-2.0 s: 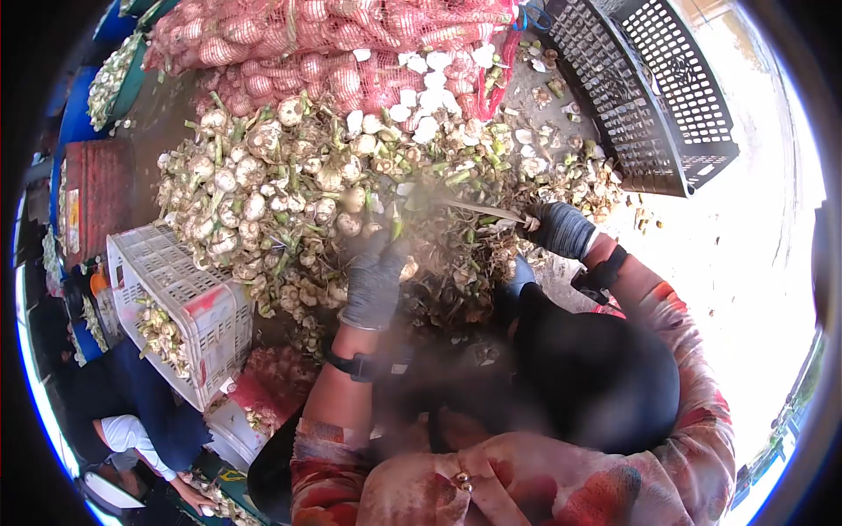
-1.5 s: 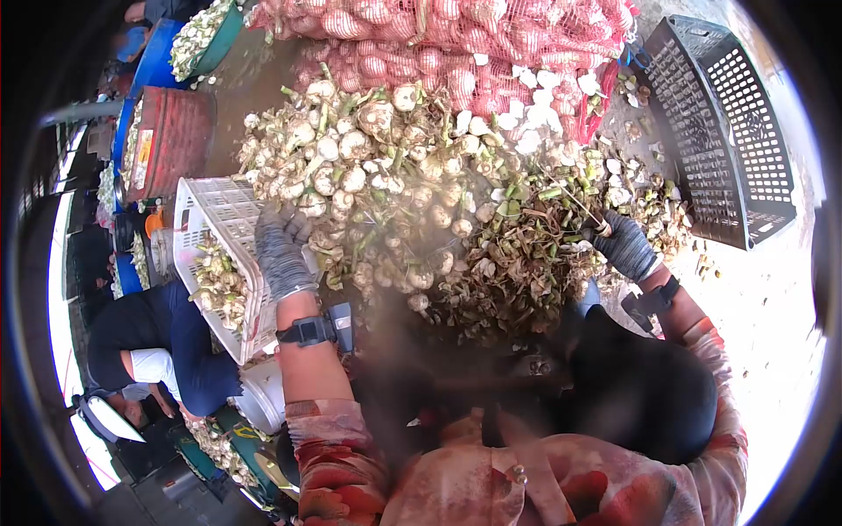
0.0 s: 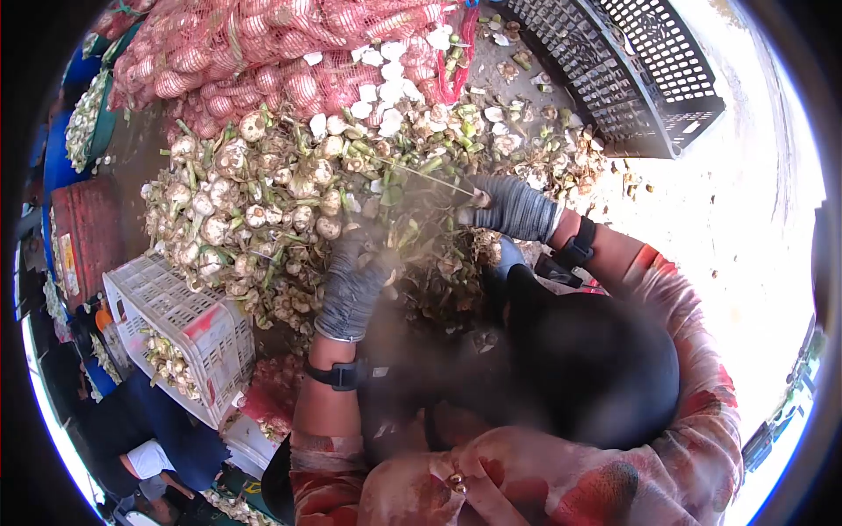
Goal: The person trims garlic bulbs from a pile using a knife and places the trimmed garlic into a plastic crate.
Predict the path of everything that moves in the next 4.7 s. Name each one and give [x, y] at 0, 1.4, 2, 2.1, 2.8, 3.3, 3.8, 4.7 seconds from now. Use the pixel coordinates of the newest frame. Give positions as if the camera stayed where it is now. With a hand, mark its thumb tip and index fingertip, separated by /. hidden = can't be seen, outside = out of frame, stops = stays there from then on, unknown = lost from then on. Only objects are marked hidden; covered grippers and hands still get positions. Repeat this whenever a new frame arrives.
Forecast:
broad-bladed knife: [428, 178] [466, 146] [451, 152] [450, 165] [393, 177] [411, 135] [391, 261] [434, 176]
garlic bulb: [379, 234] [351, 251] hidden hidden hidden hidden hidden hidden
garlic bulb: hidden hidden [209, 227] [203, 222] [392, 229] [401, 198] [392, 215] [341, 267]
left hand: [389, 254]/[379, 232] [393, 254]/[357, 235] [232, 238]/[222, 219] [228, 234]/[217, 216] [406, 243]/[402, 223] [421, 222]/[396, 180] [390, 238]/[400, 207] [373, 269]/[324, 245]
right hand: [459, 221]/[464, 199] [506, 176]/[510, 161] [485, 188]/[491, 171] [486, 195]/[491, 174] [437, 224]/[443, 201] [431, 197]/[439, 210] [484, 241]/[450, 216] [489, 186]/[483, 167]

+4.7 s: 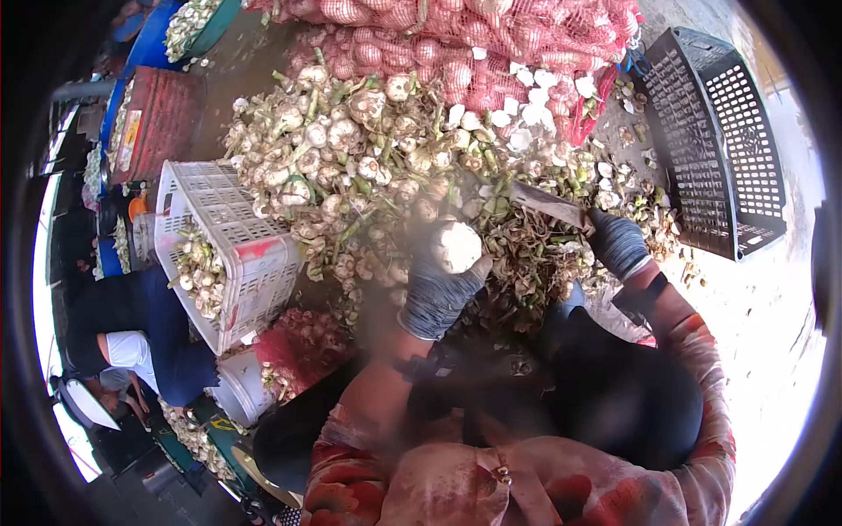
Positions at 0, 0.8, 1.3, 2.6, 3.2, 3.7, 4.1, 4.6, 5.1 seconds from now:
broad-bladed knife: [546, 203] [514, 208] [485, 250] [512, 226] [553, 193] [543, 195] [549, 206] [554, 190] [545, 191]
garlic bulb: hidden [373, 204] [476, 218] hidden hidden hidden hidden hidden hidden
left hand: [484, 261]/[449, 222] [393, 213]/[377, 189] [491, 239]/[487, 213] [509, 228]/[501, 212] [378, 181]/[360, 153] [383, 178]/[379, 167] [416, 141]/[416, 110] [416, 164]/[424, 132] [415, 165]/[418, 145]
right hand: [589, 229]/[589, 212] [564, 246]/[566, 227] [557, 260]/[544, 237] [564, 253]/[563, 223] [575, 237]/[582, 227] [565, 236]/[573, 227] [573, 247]/[580, 239] [572, 234]/[576, 227] [566, 233]/[568, 214]

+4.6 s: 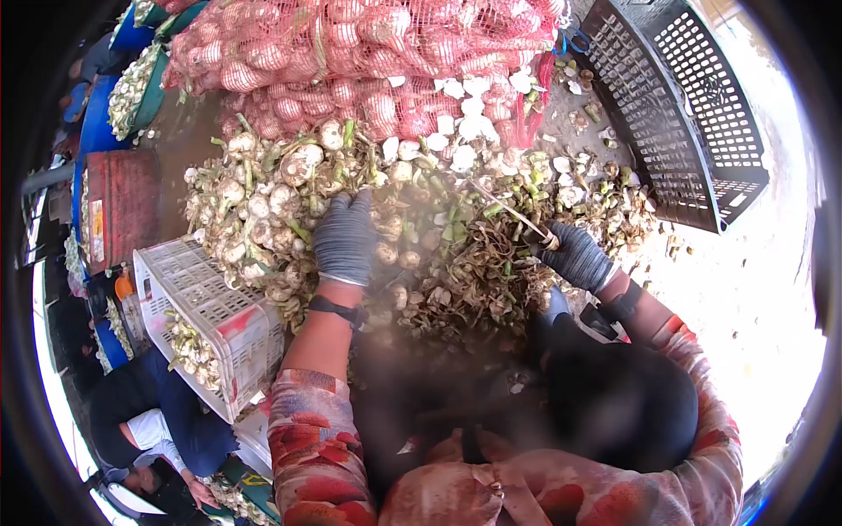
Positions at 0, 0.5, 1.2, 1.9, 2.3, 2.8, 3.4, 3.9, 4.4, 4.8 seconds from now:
broad-bladed knife: [507, 208] [499, 210] [511, 203] [779, 321] [634, 97] [504, 272] [264, 370] [262, 435] [263, 406] [259, 403]
handful of small garlic bulbs: hidden hidden [300, 308] [374, 187] [329, 250] [192, 484] [285, 457] hidden hidden hidden
open red mesh bag of garlic: [273, 418] [273, 418] [273, 418] [273, 418] [273, 418] [273, 418] [273, 418] [297, 448] [311, 417] [302, 430]
left hand: [357, 218]/[357, 183] [360, 215]/[360, 191] [256, 278]/[301, 270] [354, 181]/[380, 191] [338, 263]/[319, 221] [186, 479]/[180, 463] [298, 458]/[291, 450] [308, 463]/[308, 472] [278, 423]/[282, 422] [270, 447]/[266, 449]
right hand: [535, 251]/[538, 240] [529, 250]/[528, 227] [544, 245]/[540, 219] [662, 480]/[630, 435] [658, 271]/[609, 279] [550, 297]/[537, 381] [321, 406]/[311, 401] [270, 424]/[259, 421] [280, 405]/[276, 398] [281, 409]/[271, 397]

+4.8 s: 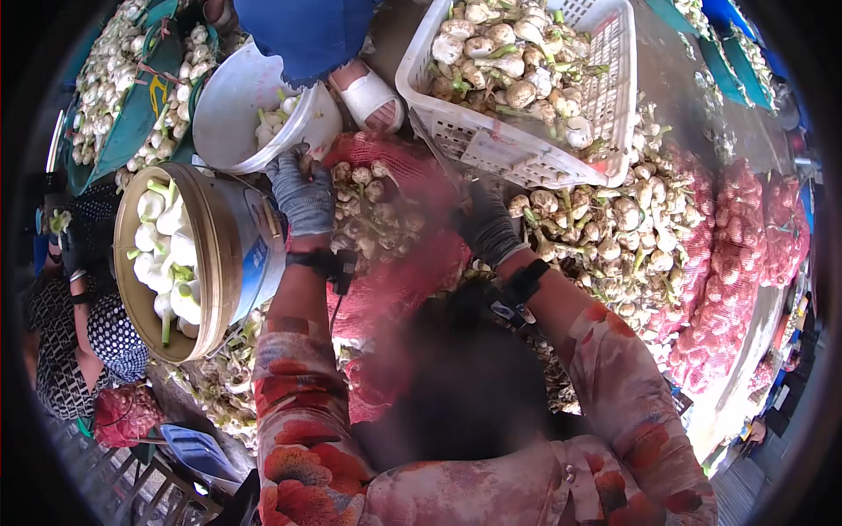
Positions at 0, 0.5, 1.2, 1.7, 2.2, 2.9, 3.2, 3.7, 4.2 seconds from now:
broad-bladed knife: [434, 151] [445, 153] [497, 120] [477, 115] [459, 114] [492, 191] [488, 286] [577, 313] [657, 322]
open red mesh bag of garlic: [392, 230] [389, 240] [385, 246] [386, 244] [370, 241] [364, 215] stops
garlic bulb: hidden hidden hidden hidden hidden [331, 213] [438, 228] [592, 288] [620, 316]
left hand: [321, 161]/[309, 149] [310, 212]/[296, 189] [274, 189]/[274, 172] [294, 222]/[268, 180] [356, 274]/[355, 257] [322, 226]/[331, 195] [450, 256]/[447, 215] [588, 311]/[600, 286] [613, 331]/[634, 305]
right hand: [451, 209]/[461, 186] [471, 221]/[478, 205] [488, 217]/[494, 199] [477, 221]/[488, 210] [466, 223]/[482, 202] [524, 262]/[537, 238] [560, 326]/[563, 296] [606, 346]/[610, 329] [636, 356]/[625, 346]

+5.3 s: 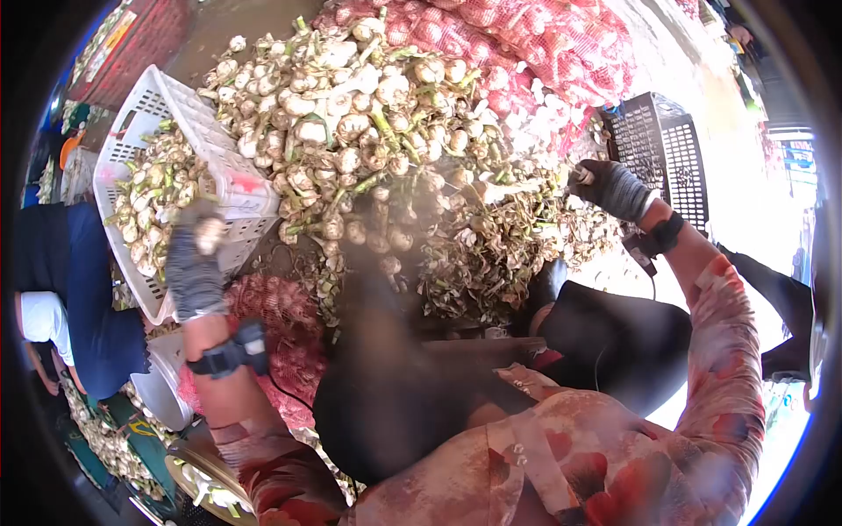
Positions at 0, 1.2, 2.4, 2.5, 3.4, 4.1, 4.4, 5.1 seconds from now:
broad-bladed knife: [568, 175] [413, 218] [369, 265] [380, 262] [412, 235] [423, 225] [394, 242] [384, 147]
garlic bulb: hidden hidden hidden hidden hidden [396, 233] [388, 228] [361, 212]
left hand: [190, 217]/[198, 205] [374, 245]/[369, 233] [365, 260]/[373, 236] [379, 269]/[383, 240] [394, 256]/[378, 249] [397, 266]/[395, 261] [375, 253]/[373, 240] [368, 220]/[359, 197]
right hand: [572, 187]/[574, 184] [449, 236]/[450, 229] [436, 233]/[418, 226] [443, 224]/[426, 216] [449, 248]/[456, 237] [460, 243]/[466, 234] [437, 252]/[441, 245] [379, 218]/[387, 223]

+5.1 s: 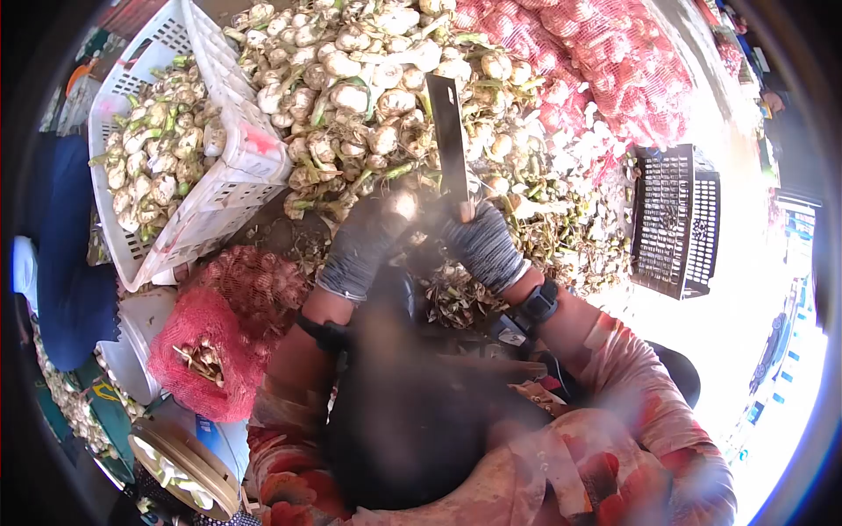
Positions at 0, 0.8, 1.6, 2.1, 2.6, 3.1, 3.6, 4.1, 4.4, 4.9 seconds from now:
broad-bladed knife: [447, 138] [379, 268] [490, 190] [494, 198] [394, 230] [409, 164] [446, 163] [400, 273] [417, 266] [486, 187]
garlic bulb: [401, 206] [383, 229] hidden hidden hidden hidden hidden hidden hidden hidden
large garlic bulb: hidden hidden hidden hidden [350, 216] [429, 220] [413, 199] [411, 218] [413, 223] [400, 226]
left hand: [410, 218]/[399, 188] [381, 265]/[381, 235] [296, 162]/[290, 137] [360, 121]/[326, 97] [351, 204]/[353, 191] [433, 246]/[432, 216] [422, 215]/[422, 179] [397, 257]/[399, 228] [410, 274]/[417, 243] [434, 260]/[392, 196]
right hand: [425, 219]/[429, 226] [449, 267]/[437, 247] [502, 228]/[507, 214] [489, 222]/[493, 222] [453, 246]/[455, 225] [443, 226]/[459, 211] [440, 235]/[450, 236] [487, 261]/[467, 235] [490, 252]/[482, 233] [513, 227]/[523, 207]

